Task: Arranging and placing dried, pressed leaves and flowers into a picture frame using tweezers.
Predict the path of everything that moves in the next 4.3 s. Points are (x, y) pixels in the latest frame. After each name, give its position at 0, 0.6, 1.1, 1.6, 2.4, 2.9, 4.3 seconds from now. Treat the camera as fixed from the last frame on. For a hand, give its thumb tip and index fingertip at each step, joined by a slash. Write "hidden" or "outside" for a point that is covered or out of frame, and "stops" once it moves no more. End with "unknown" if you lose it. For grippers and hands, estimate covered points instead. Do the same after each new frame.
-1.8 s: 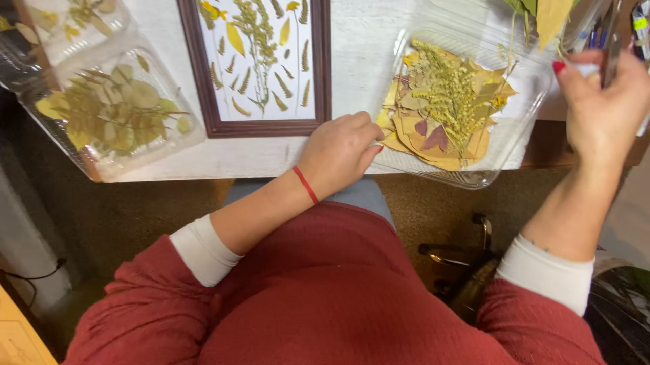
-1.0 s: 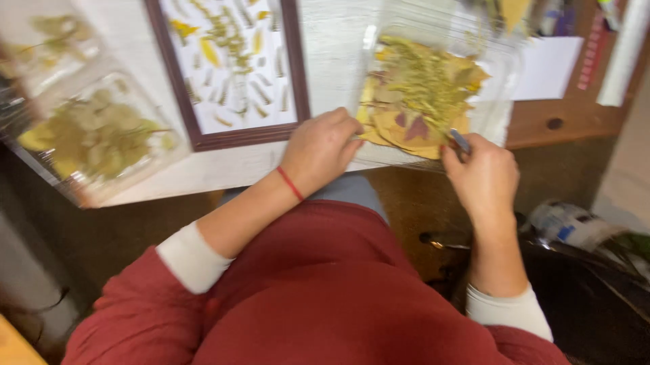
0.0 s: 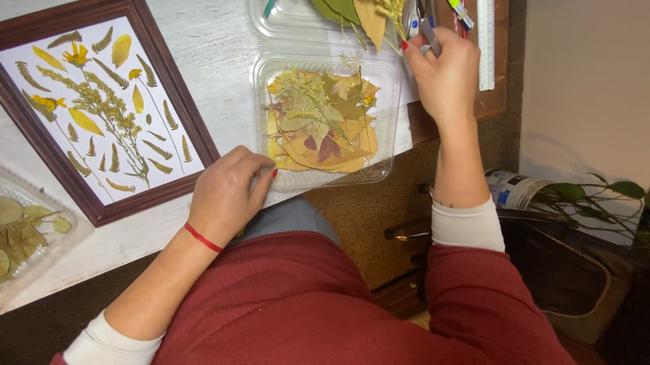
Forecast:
metal tweezers: (429, 32) (383, 123) (358, 131) (352, 110) (364, 75) (366, 83) (346, 83)
large dried goldenrod sprig: (391, 10) (376, 23) stops
left hand: (272, 172)/(268, 166) (272, 169)/(270, 163) (275, 169)/(272, 161) (282, 111)/(278, 107) (319, 152)/(300, 108) stops
right hand: (412, 45)/(417, 44) (370, 130)/(371, 127) (349, 139)/(357, 134) (346, 116)/(344, 96) (373, 64)/(352, 79) (368, 90)/(366, 79) (341, 86)/(352, 77)

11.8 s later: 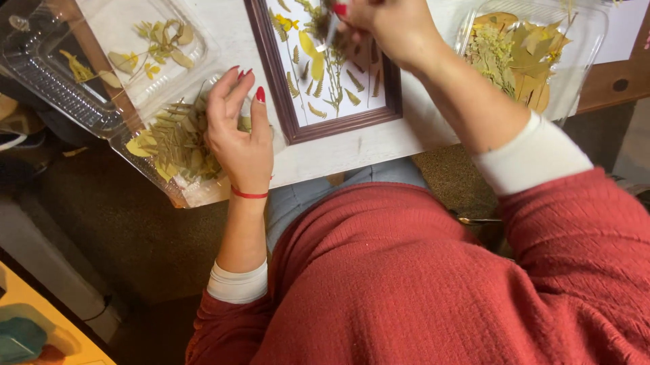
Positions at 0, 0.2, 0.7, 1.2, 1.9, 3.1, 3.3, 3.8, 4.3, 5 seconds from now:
metal tweezers: (333, 25) (348, 39) (306, 36) (296, 36) (323, 64) (360, 67) (339, 102) (378, 61) (353, 62) (322, 70)
small oval yellow leaf: (317, 67) (326, 103) (325, 101) (325, 101) (318, 118) (307, 116) (324, 81) (324, 86) (324, 93) (317, 109)
small curved fern piece: (317, 111) (317, 111) (317, 111) (317, 111) hidden (335, 113) (314, 151) (296, 154) (292, 157) (231, 178)
left hand: (257, 98)/(232, 71) (263, 115)/(242, 88) (266, 117)/(243, 92) (265, 115)/(243, 92) (322, 126)/(308, 101) (281, 130)/(293, 112) (262, 107)/(307, 79) (247, 118)/(305, 87) (259, 125)/(304, 92) (164, 158)/(221, 116)
right hand: (339, 7)/(340, 16) (346, 52)/(348, 36) (315, 55)/(312, 39) (306, 55)/(308, 50) (327, 73)/(333, 50) (355, 76)/(362, 59) (336, 116)/(343, 92) (378, 66)/(390, 45) (359, 62)/(367, 48) (322, 76)/(319, 63)

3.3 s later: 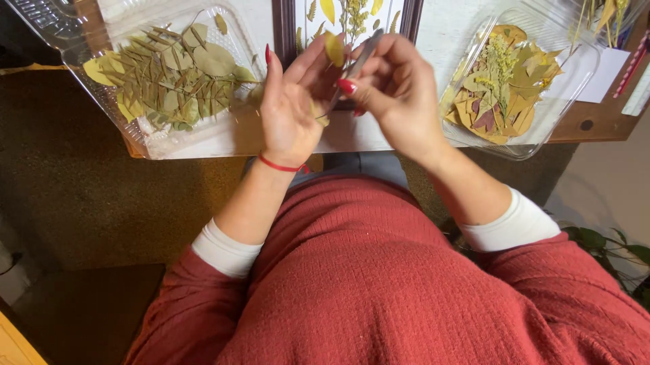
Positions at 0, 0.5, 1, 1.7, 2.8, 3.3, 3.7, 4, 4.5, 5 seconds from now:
metal tweezers: (354, 69) (405, 34) (375, 31) (338, 33) (334, 35) (395, 43) (443, 50) (478, 54) (479, 62) (396, 71)
small oval yellow leaf: (334, 49) (335, 52) (333, 61) (319, 78) (318, 79) (317, 65) stops
small curved fern piece: (320, 114) (298, 114) (293, 116) (216, 127) (222, 127) (229, 111) (242, 73) (262, 52) (318, 57) (345, 84)
left hand: (267, 55)/(321, 38) (248, 62)/(319, 44) (262, 72)/(317, 50) (137, 85)/(217, 52) (151, 83)/(227, 56) (146, 60)/(238, 30) (149, 1)/outside outside outside outside/(390, 38)
right hand: (348, 83)/(362, 58) (404, 38)/(423, 18) (381, 32)/(393, 19) (335, 41)/(336, 24) (335, 43)/(336, 32) unknown

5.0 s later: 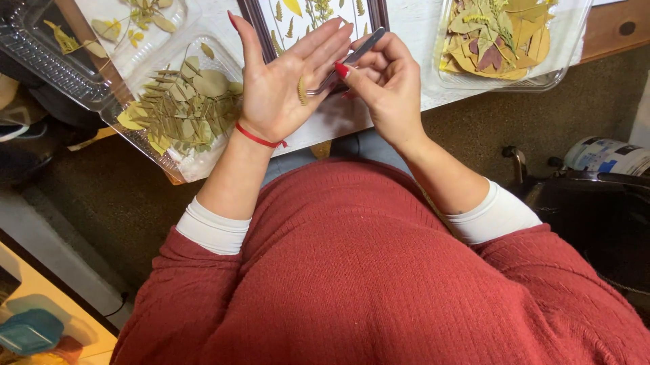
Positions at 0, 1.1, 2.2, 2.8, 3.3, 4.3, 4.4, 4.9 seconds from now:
metal tweezers: (350, 59) (413, 25) (413, 47) (418, 49) (387, 59) (412, 25) (412, 27) (386, 44)
small curved fern piece: (303, 89) (378, 36) (370, 60) (373, 61) (342, 78) (225, 104) (227, 103) (232, 101)
left hand: (231, 27)/(336, 28) (142, 50)/(230, 31) (191, 46)/(227, 22) (272, 65)/(269, 41) (294, 40)/(330, 35) (154, 66)/(229, 38) (152, 66)/(229, 39) (160, 62)/(235, 35)
right hand: (349, 69)/(358, 48) (422, 19)/(435, 10) (410, 47)/(424, 37) (411, 51)/(428, 42) (384, 60)/(399, 50) (416, 24)/(431, 10) (414, 26)/(428, 13) (384, 47)/(395, 30)

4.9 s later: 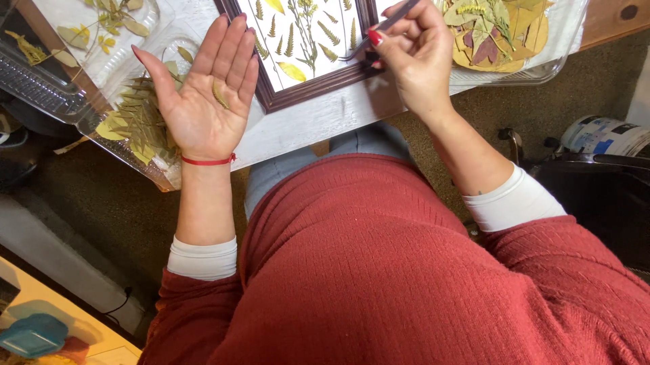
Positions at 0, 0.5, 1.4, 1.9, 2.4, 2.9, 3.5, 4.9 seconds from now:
metal tweezers: (380, 30) (336, 32) (327, 36) (313, 36) (309, 28) (299, 33) (289, 38) (267, 44)
small oval yellow leaf: (291, 71) (291, 71) (291, 71) (301, 74) (305, 71) (280, 59) (264, 44) (184, 79)
small curved fern piece: (219, 93) (212, 107) (213, 109) (210, 110) (215, 115) (259, 105) (251, 98) (271, 81)
left hand: (139, 52)/(220, 21) (134, 74)/(210, 38) (135, 80)/(209, 41) (134, 84)/(205, 45) (139, 87)/(211, 53) (178, 59)/(280, 39) (147, 67)/(264, 22) (88, 133)/(152, 95)
right hand: (377, 34)/(389, 15) (331, 45)/(335, 30) (324, 43)/(326, 29) (316, 39)/(319, 26) (316, 28)/(324, 21) (300, 12)/(304, 7) (288, 49)/(292, 22) (271, 44)/(266, 35)

